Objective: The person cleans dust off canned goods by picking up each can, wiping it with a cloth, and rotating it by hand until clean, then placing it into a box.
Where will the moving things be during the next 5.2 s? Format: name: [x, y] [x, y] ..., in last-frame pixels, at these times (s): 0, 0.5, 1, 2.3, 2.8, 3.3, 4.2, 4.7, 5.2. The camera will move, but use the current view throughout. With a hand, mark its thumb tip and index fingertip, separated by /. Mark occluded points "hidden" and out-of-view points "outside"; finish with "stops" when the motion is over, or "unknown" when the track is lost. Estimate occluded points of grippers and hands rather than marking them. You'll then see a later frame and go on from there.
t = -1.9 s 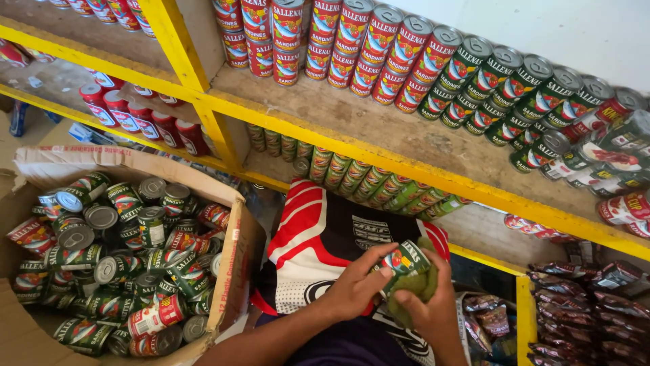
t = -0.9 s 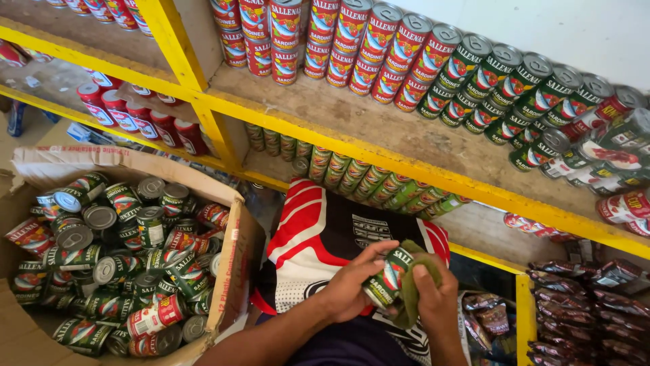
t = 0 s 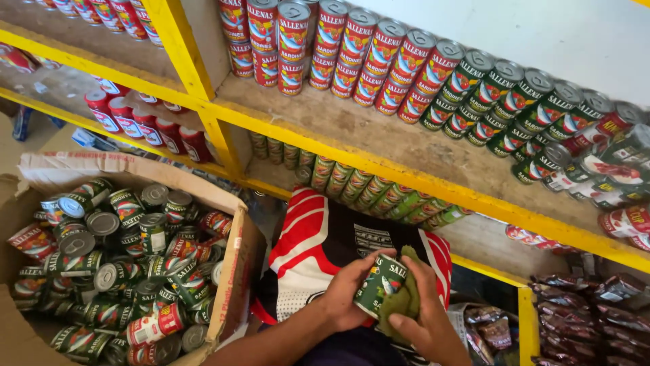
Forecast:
green sardine can: [382, 287] [388, 286] [382, 289] [402, 297] [399, 286] [388, 290] [390, 296] stops
olive green cloth: [401, 305] [407, 303] [410, 299] [432, 312] [425, 313] [419, 322] [419, 326] [415, 326] [419, 319]
left hand: [373, 258]/[393, 253] [381, 267]/[394, 254] [379, 266]/[395, 253] [384, 274]/[406, 287] [397, 309]/[402, 272] [378, 264]/[394, 289] [384, 273]/[391, 284] [386, 289]/[387, 275] [394, 315]/[394, 285]
right hand: [393, 316]/[410, 260] [406, 290]/[409, 258] [411, 292]/[403, 272] [436, 308]/[439, 276] [438, 305]/[433, 268] [429, 312]/[424, 273] [429, 318]/[412, 270] [421, 304]/[411, 274] [432, 295]/[417, 275]

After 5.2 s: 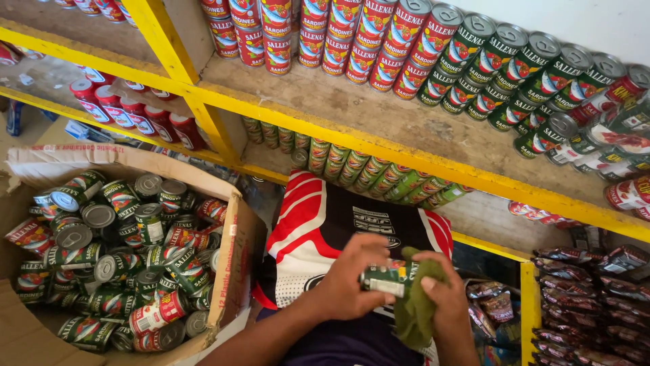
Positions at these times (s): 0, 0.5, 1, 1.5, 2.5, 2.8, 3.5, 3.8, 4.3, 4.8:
green sardine can: [390, 280] [387, 280] [394, 274] [379, 247] [378, 238] [375, 236] [381, 252] [381, 249] [380, 244] [374, 253]
olive green cloth: [417, 303] [409, 295] [415, 317] [426, 299] [397, 283] [410, 275] [417, 272] [418, 277] [426, 278] [401, 277]
left hand: [391, 301]/[390, 271] [386, 256]/[391, 263] [392, 272]/[384, 241] [356, 218]/[377, 216] [359, 223]/[384, 229] [354, 221]/[383, 230] [370, 233]/[389, 249] [368, 232]/[394, 248] [360, 233]/[369, 232] [366, 240]/[374, 222]
right hand: [430, 278]/[415, 259] [399, 296]/[406, 267] [436, 264]/[415, 260] [452, 269]/[436, 255] [402, 269]/[406, 247] [418, 268]/[427, 242] [414, 260]/[411, 247] [446, 255]/[432, 236] [442, 267]/[440, 231] [408, 257]/[398, 238]

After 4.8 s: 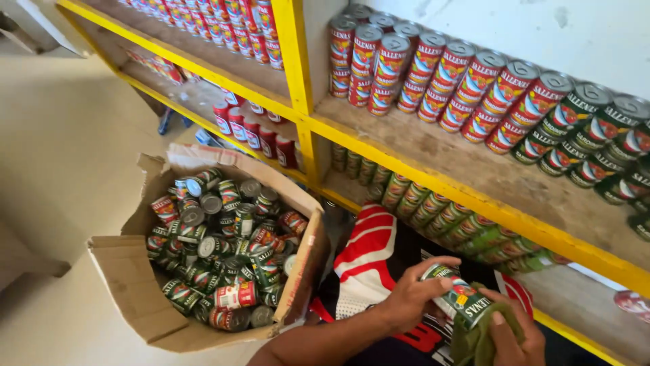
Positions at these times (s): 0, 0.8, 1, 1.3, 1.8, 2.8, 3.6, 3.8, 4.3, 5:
green sardine can: [457, 298] [442, 282] [448, 283] [457, 296] [461, 310] [497, 326] [494, 326] [496, 325] [490, 319] [479, 325]
olive green cloth: [481, 336] [518, 328] [494, 334] [472, 323] [482, 341] outside outside [511, 364] [504, 363] [510, 362]
left hand: [451, 282]/[461, 267] [430, 274]/[452, 266] [436, 275]/[456, 263] [447, 288]/[457, 277] [454, 305]/[467, 289] [469, 347]/[480, 300] [473, 336]/[483, 309] [478, 348]/[482, 297] [468, 344]/[477, 297] [466, 331]/[472, 304]
right hand: [492, 316]/[484, 293] [535, 331]/[566, 307] [496, 333]/[523, 307] [463, 315]/[498, 283] [486, 326]/[491, 290] [534, 360]/[537, 308] [531, 365]/[538, 312] [531, 355]/[537, 306] [531, 354]/[528, 303] [509, 359]/[521, 313]

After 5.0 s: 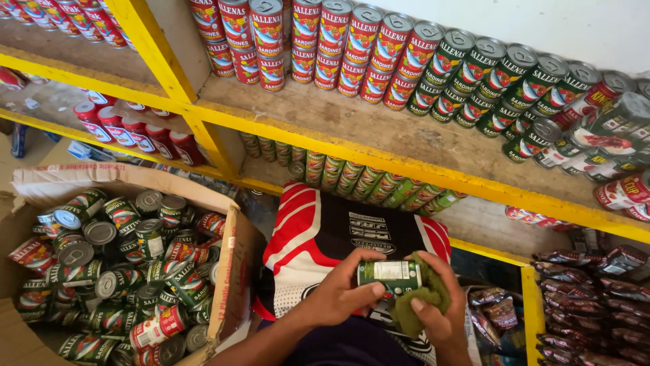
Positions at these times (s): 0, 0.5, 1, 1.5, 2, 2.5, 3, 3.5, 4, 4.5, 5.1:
green sardine can: [390, 279] [394, 280] [398, 280] [400, 282] [404, 284] [405, 286] [405, 284] [393, 271] [370, 273] [379, 283] [389, 276]
olive green cloth: [419, 302] [420, 306] [421, 310] [422, 311] [421, 313] [424, 312] [427, 306] [407, 314] [414, 290] [401, 291] [414, 292]
left hand: [380, 289]/[383, 261] [384, 305]/[385, 266] [385, 307]/[390, 274] [387, 306]/[389, 267] [378, 306]/[400, 290] [390, 317]/[396, 280] [389, 299]/[394, 269] [384, 296]/[373, 245] [355, 238]/[387, 250] [380, 262]/[387, 260] [375, 264]/[386, 257]
right hand: [418, 301]/[422, 255] [424, 302]/[423, 255] [429, 302]/[428, 255] [433, 307]/[433, 258] [441, 301]/[431, 254] [440, 304]/[431, 255] [437, 306]/[437, 258] [433, 294]/[423, 255] [438, 277]/[427, 247] [398, 286]/[403, 254] [430, 278]/[422, 264]

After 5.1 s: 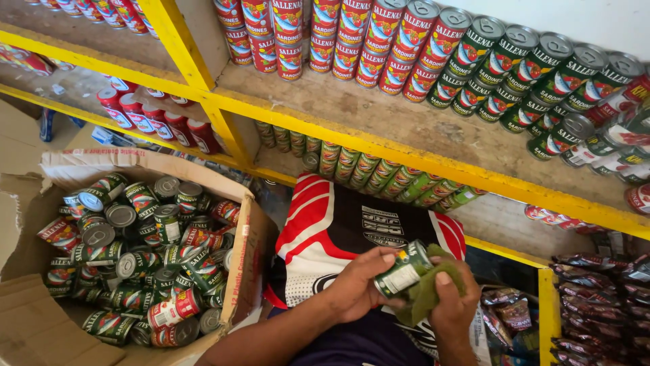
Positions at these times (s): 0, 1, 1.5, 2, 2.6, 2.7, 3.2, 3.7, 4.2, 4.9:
green sardine can: [402, 270] [404, 270] [417, 276] [413, 276] [413, 276] [416, 279] [407, 273] [405, 277] [404, 272] [407, 270]
olive green cloth: [428, 288] [431, 296] [428, 309] [430, 307] [432, 306] [432, 309] [428, 306] stops
left hand: [389, 257]/[400, 251] [392, 262]/[397, 255] [406, 307]/[406, 259] [403, 290]/[402, 256] [403, 294]/[402, 258] [407, 304]/[408, 265] [403, 297]/[400, 258] [402, 305]/[401, 269] [400, 293]/[396, 257] [402, 302]/[402, 268]
right hand: [445, 275]/[436, 260] [432, 291]/[442, 254] [450, 284]/[441, 251] [444, 295]/[446, 256] [446, 294]/[443, 255] [452, 293]/[444, 253] [449, 294]/[443, 249] [442, 284]/[434, 254] [472, 286]/[445, 243] [447, 285]/[435, 248]

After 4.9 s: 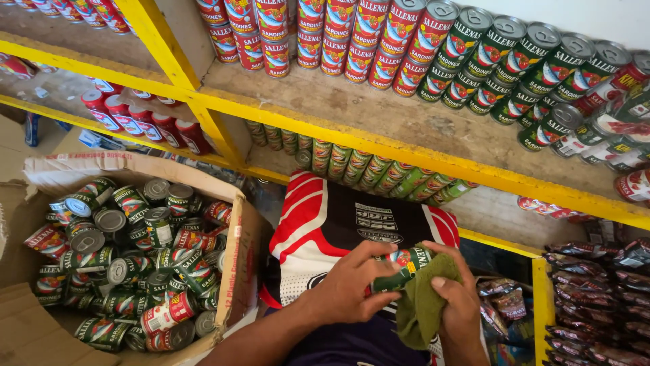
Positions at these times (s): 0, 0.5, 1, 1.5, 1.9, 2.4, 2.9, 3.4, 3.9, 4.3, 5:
left hand: [396, 301]/[395, 267] [393, 297]/[391, 261] [392, 287]/[385, 254] [394, 293]/[389, 258] [396, 300]/[393, 266] [395, 296]/[391, 261] [389, 285]/[380, 250] [389, 288]/[381, 252] [395, 303]/[395, 271] [393, 299]/[391, 265] [396, 298]/[394, 262]
right hand: [440, 282]/[427, 245] [437, 287]/[426, 247] [453, 272]/[431, 246] [438, 286]/[428, 247] [441, 278]/[426, 247] [440, 281]/[425, 246] [452, 276]/[431, 248] [437, 287]/[427, 243] [440, 286]/[426, 248] [437, 291]/[425, 249] [441, 297]/[429, 250]

